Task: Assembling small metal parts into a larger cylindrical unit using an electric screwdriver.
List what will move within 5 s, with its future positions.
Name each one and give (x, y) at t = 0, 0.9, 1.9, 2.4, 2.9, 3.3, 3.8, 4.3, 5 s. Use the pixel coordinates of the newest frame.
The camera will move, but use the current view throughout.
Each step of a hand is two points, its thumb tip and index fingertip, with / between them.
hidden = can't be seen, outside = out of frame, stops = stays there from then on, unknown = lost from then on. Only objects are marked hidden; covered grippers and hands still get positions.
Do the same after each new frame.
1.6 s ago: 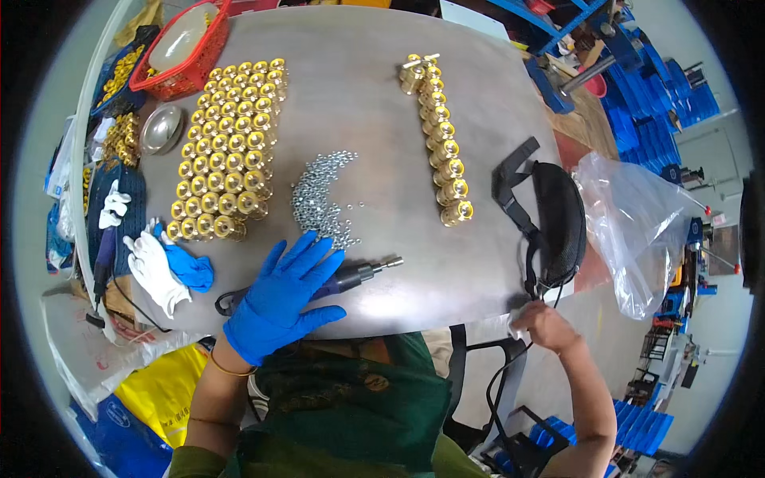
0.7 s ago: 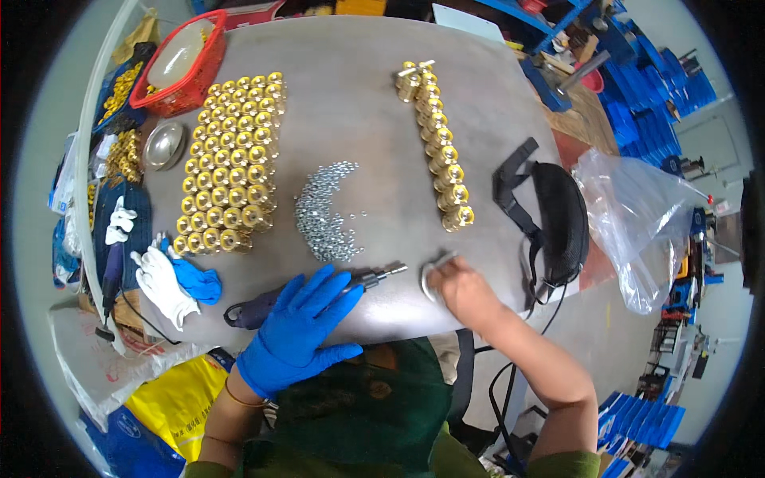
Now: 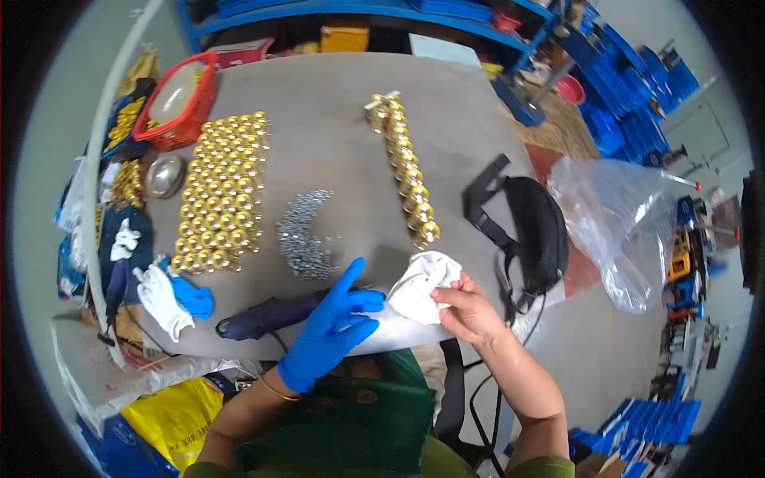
white cloth: (422, 287) (142, 347) (128, 326) stops
purple electric screwdriver: (287, 313) (287, 313) (275, 327) (592, 245) (562, 207) (518, 239) (511, 259) (500, 248) (487, 268)
small metal T-handle wrench: (381, 102) (381, 102) (381, 102) (387, 101) (327, 139) (320, 196) (320, 201) (332, 212) (375, 302)
left hand: (374, 326)/(359, 269) (141, 358)/(133, 349) (189, 339)/(190, 313) (379, 122)/(376, 110) (333, 138)/(337, 141) (326, 198)/(321, 189) (321, 199)/(319, 192) (338, 209)/(340, 209) (379, 298)/(396, 292)
right hand: (430, 291)/(426, 262) (304, 305)/(276, 271) (305, 347)/(271, 302) (632, 269)/(627, 201) (552, 213)/(564, 179) (557, 245)/(558, 201) (556, 290)/(563, 229) (571, 259)/(553, 198) (553, 240)/(527, 222)

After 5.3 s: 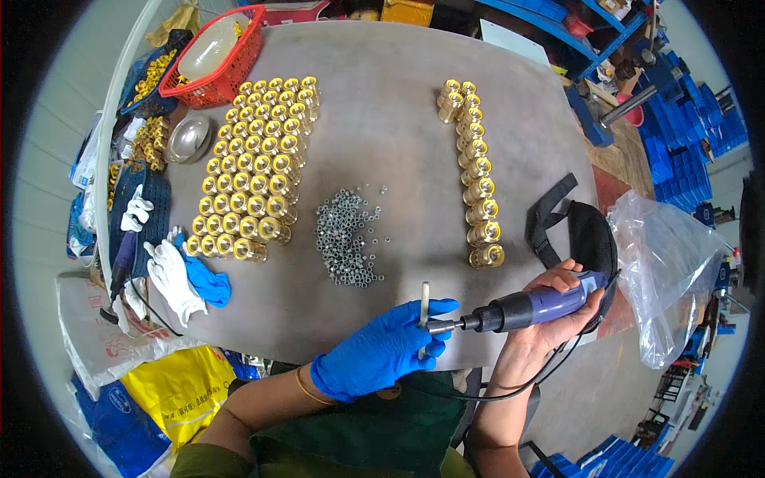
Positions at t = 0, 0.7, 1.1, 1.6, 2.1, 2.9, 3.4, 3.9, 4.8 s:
purple electric screwdriver: (535, 307) (551, 307) (556, 322) (559, 316) (553, 330) (549, 322) (545, 319) (544, 321) (541, 315)
small metal T-handle wrench: (424, 317) (181, 344) (332, 303) (174, 396) (364, 174) (369, 172) (257, 216) (275, 219) (313, 297)
brass cylinder: (273, 229) (273, 229) (273, 229) (273, 229) (273, 229) (273, 229) (273, 229) (275, 232) (370, 322)
left hand: (433, 338)/(452, 314) (195, 347)/(193, 343) (345, 308)/(341, 298) (190, 407)/(174, 403) (367, 181)/(356, 180) (366, 178)/(357, 179) (270, 223)/(260, 225) (282, 231)/(268, 217) (348, 312)/(359, 303)
right hand: (602, 292)/(579, 269) (614, 284)/(594, 259) (622, 302)/(598, 274) (628, 287)/(606, 262) (628, 304)/(608, 277) (622, 293)/(600, 266) (623, 289)/(600, 259) (620, 294)/(598, 264) (625, 300)/(607, 268)

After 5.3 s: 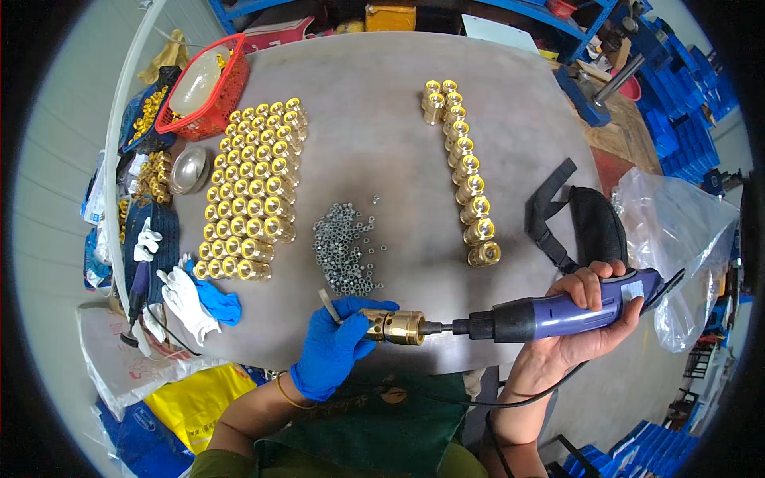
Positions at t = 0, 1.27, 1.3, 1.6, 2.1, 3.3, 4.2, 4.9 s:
purple electric screwdriver: (544, 317) (572, 311) (571, 310) (565, 309) (547, 300) (544, 291) (544, 295) (543, 299)
small metal T-handle wrench: (331, 310) (437, 103) (438, 104) (451, 107) (342, 194) (421, 267) (387, 187) (386, 185)
brass cylinder: (394, 326) (431, 118) (431, 119) stops
left hand: (374, 318)/(387, 312) (435, 128)/(412, 71) (435, 126)/(414, 71) (440, 120)/(443, 83) (353, 198)/(342, 193) (432, 278)/(445, 273) (380, 197)/(373, 192) (387, 198)/(374, 191)
right hand: (642, 302)/(623, 264) (649, 310)/(641, 272) (649, 309)/(640, 272) (644, 301)/(634, 265) (633, 285)/(617, 245) (614, 277)/(592, 256) stops

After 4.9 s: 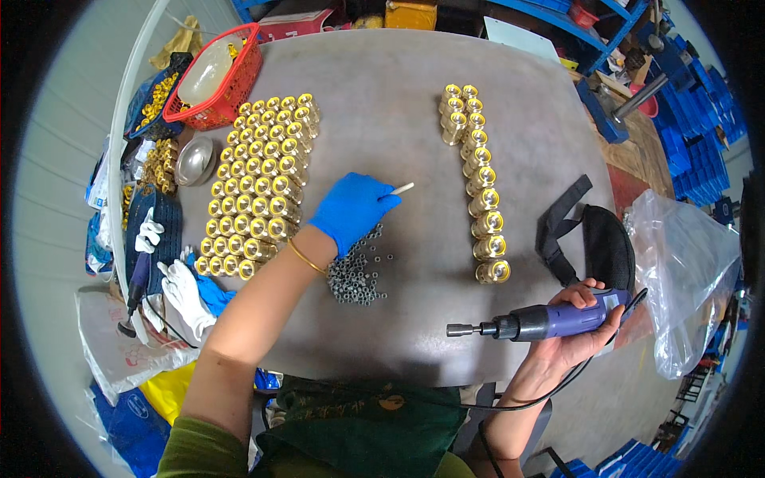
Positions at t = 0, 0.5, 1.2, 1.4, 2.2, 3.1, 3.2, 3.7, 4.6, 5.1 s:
purple electric screwdriver: (549, 320) (549, 313) (542, 315) (542, 314) (550, 324) (551, 315) (568, 316) (569, 328) (557, 322) (551, 319)
small metal T-handle wrench: (398, 190) (268, 207) (288, 225) (298, 233) (341, 298) (360, 283) (370, 233) (471, 122) (401, 237) (436, 308)
brass cylinder: (281, 228) (281, 228) (281, 228) (290, 245) (407, 320) (425, 305) (435, 268) (459, 135) (456, 143) (456, 143)
left hand: (398, 204)/(385, 196) (278, 216)/(269, 213) (297, 247)/(287, 214) (300, 252)/(298, 221) (381, 309)/(395, 305) (400, 288)/(405, 282) (409, 253)/(403, 222) (459, 144)/(453, 87) (409, 246)/(411, 242) (450, 325)/(456, 316)
right hand: (623, 308)/(603, 285) (624, 299)/(604, 271) (621, 294)/(599, 272) (621, 295)/(599, 271) (640, 318)/(619, 287) (632, 312)/(617, 283) (644, 324)/(635, 288) (646, 331)/(638, 297) (641, 322)/(626, 288) (631, 317)/(613, 288)

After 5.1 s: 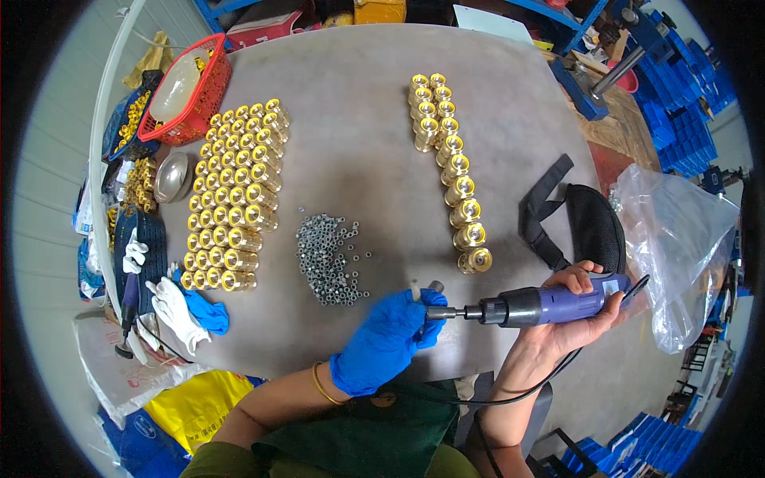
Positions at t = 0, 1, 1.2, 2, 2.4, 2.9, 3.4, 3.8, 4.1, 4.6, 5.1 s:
small metal T-handle wrench: (418, 304) (336, 203) (343, 203) (342, 185) (351, 199) (243, 201) (264, 213) (271, 228) (319, 293) (334, 295) (341, 281)
brass cylinder: (259, 216) (259, 216) (259, 216) (259, 216) (259, 216) (259, 216) (265, 225) (283, 239) (381, 314) (396, 316) (401, 308)
left hand: (434, 320)/(440, 310) (334, 217)/(330, 209) (338, 213)/(335, 204) (341, 197)/(338, 198) (349, 211)/(343, 205) (252, 207)/(243, 208) (273, 232)/(260, 200) (287, 247)/(287, 228) (361, 307)/(373, 297) (374, 304)/(385, 299) (382, 292)/(387, 289)
right hand: (624, 297)/(601, 269) (613, 289)/(591, 264) (609, 286)/(587, 264) (607, 285)/(585, 264) (607, 281)/(583, 262) (606, 271)/(581, 250) (605, 273)/(581, 254) (611, 280)/(587, 254) (629, 291)/(606, 255) (630, 299)/(611, 269) (630, 299)/(613, 267)

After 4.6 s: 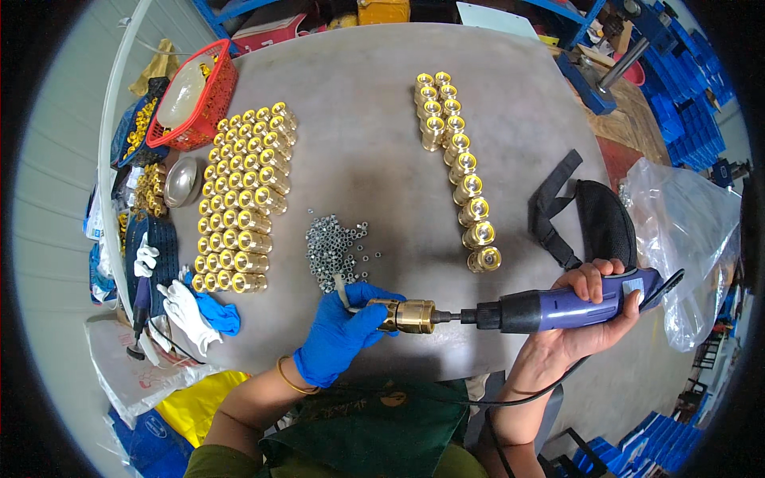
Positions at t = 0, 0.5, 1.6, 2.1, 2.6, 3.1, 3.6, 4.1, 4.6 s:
small metal T-handle wrench: (343, 295) (350, 281) (358, 197) (358, 219) (410, 305) (411, 308) (305, 193) (295, 192) (262, 183)
brass cylinder: (405, 315) (411, 307) (437, 150) stops
left hand: (383, 304)/(394, 299) (390, 292)/(396, 289) (370, 207)/(361, 202) (364, 229)/(358, 223) (417, 312)/(433, 301) (419, 319)/(436, 309) (305, 204)/(305, 205) (303, 203)/(297, 204) (271, 190)/(258, 186)
right hand: (640, 297)/(621, 267) (641, 297)/(623, 264) (641, 303)/(626, 268) (637, 304)/(621, 267) (637, 295)/(613, 260) (621, 288)/(599, 261) (621, 285)/(596, 259) (619, 283)/(595, 258) (616, 279)/(593, 259)

